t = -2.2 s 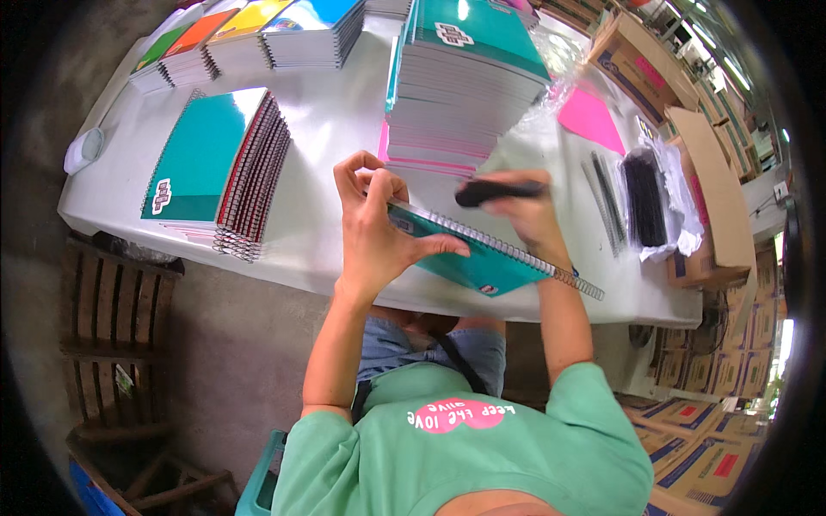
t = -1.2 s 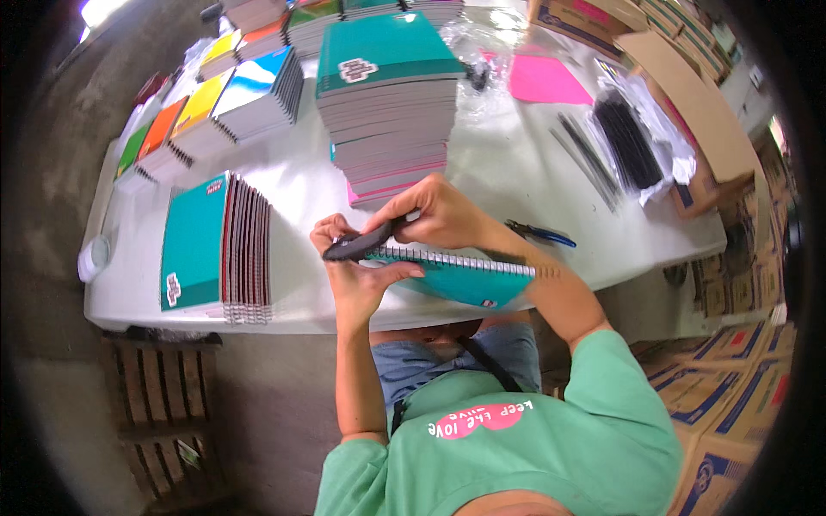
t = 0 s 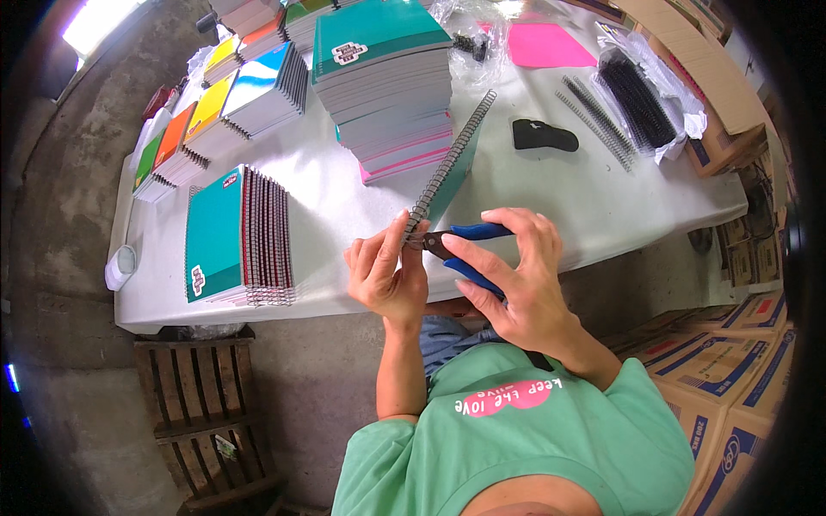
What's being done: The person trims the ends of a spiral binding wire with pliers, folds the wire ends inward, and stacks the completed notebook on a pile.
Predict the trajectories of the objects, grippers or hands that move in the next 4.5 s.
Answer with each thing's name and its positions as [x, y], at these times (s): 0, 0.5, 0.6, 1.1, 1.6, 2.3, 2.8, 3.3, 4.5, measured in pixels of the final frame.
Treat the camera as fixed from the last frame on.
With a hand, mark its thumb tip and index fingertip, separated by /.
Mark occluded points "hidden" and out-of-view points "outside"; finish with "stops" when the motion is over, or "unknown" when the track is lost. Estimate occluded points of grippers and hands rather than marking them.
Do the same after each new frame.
teal spiral notebook: [449, 174] [440, 183] [430, 204] [419, 248] [292, 285] [229, 236] [230, 231] [214, 237] [214, 237]
teal spiral notebook: [378, 34] [378, 34] [378, 34] [378, 34] [378, 34] [378, 34] [378, 34] [378, 34] [367, 126]
blue-handled pliers: [467, 250] [465, 274] [501, 257] [544, 182] [556, 208] stops
left hand: [420, 228]/[402, 212] [397, 229]/[364, 215] [373, 230]/[324, 220] [319, 293]/[256, 298] [218, 426]/[190, 393] [186, 289]/[193, 274] [180, 305]/[195, 273] [182, 332]/[186, 299] [325, 141]/[311, 118]
right hand: [469, 283]/[453, 241] [471, 296]/[459, 248] [497, 278]/[497, 230] [550, 193]/[556, 161] [326, 249]/[297, 203] [250, 154]/[264, 129] [252, 136]/[245, 153] [237, 162]/[227, 147] [503, 138]/[487, 119]

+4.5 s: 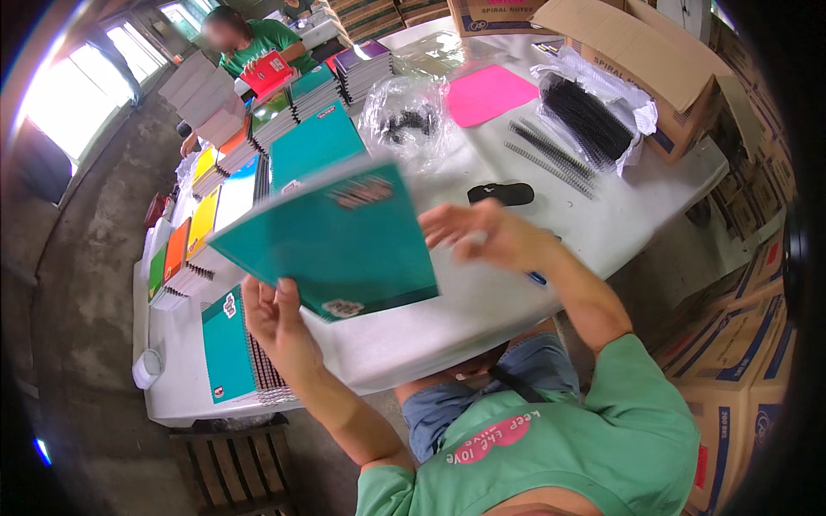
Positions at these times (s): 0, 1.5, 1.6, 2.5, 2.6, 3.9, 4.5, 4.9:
teal spiral notebook: [333, 241] [408, 314] [407, 315] [403, 310] [404, 311] [395, 318] [402, 306] [414, 305]
black rubber pad: [501, 195] [501, 195] [501, 195] [501, 195] [501, 195] [466, 283] [442, 272] [442, 283]
black spiral binding wire: hidden [484, 270] [483, 269] [475, 281] [487, 279] [485, 315] [500, 305] [476, 299]
left hand: [294, 274]/[280, 255] [428, 301]/[408, 292] [427, 300]/[407, 293] [436, 297]/[408, 301] [438, 302]/[410, 305] [452, 312]/[407, 316] [456, 311]/[407, 298] [447, 307]/[381, 280]
right hand: [441, 233]/[426, 216] [480, 287]/[463, 276] [480, 285]/[463, 277] [473, 281]/[461, 279] [475, 262]/[459, 257] [481, 282]/[464, 275] [467, 270]/[449, 259] [461, 276]/[443, 269]

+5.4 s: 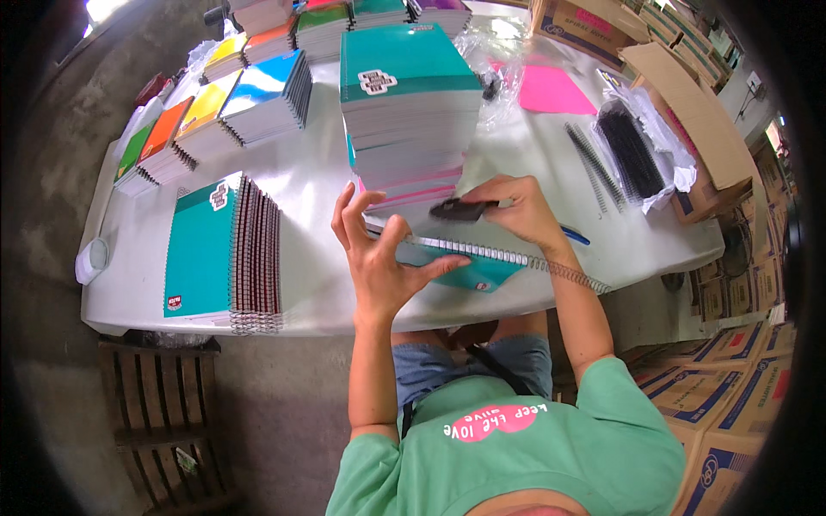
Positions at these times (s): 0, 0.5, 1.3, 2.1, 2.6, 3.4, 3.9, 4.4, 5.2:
teal spiral notebook: [445, 262] [458, 262] [476, 267] [466, 217] [473, 209] [422, 237] [241, 321] [219, 167] [232, 227]
black rubber pad: [461, 210] [475, 204] [430, 226] [560, 176] stops
blue-handled pliers: [573, 235] [573, 235] [573, 235] [547, 238] [531, 295] [538, 263] hidden hidden hidden
black spiral binding wire: [503, 257] [487, 247] [486, 249] [475, 206] [475, 200] [405, 205] [201, 306] [171, 175] [193, 232]
left hand: [462, 255]/[402, 238] [458, 256]/[395, 222] [463, 255]/[385, 215] [432, 248]/[419, 229] [460, 255]/[448, 230] [338, 280]/[283, 271] [194, 426]/[166, 415] [280, 370]/[283, 363] [406, 308]/[418, 305]
right hand: [488, 226]/[471, 212] [476, 226]/[452, 211] [454, 217]/[424, 203] [551, 250]/[558, 217] [501, 313]/[500, 273] [534, 272]/[538, 238] [386, 252]/[371, 155] [236, 114]/[251, 79] [234, 189]/[240, 138]

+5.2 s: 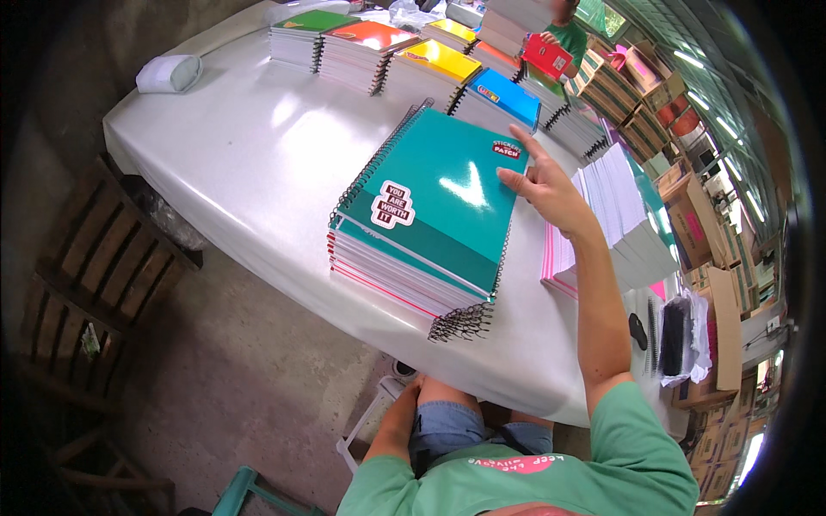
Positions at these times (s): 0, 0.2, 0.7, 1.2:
teal spiral notebook: [436, 193] [437, 193] [422, 185] [433, 188]
left hand: [437, 361]/[447, 364] [428, 367]/[436, 371] [286, 249]/[271, 210] [278, 189]/[347, 178]
right hand: [500, 174]/[514, 134] [497, 177]/[503, 142] [523, 131]/[490, 129] [513, 134]/[478, 139]

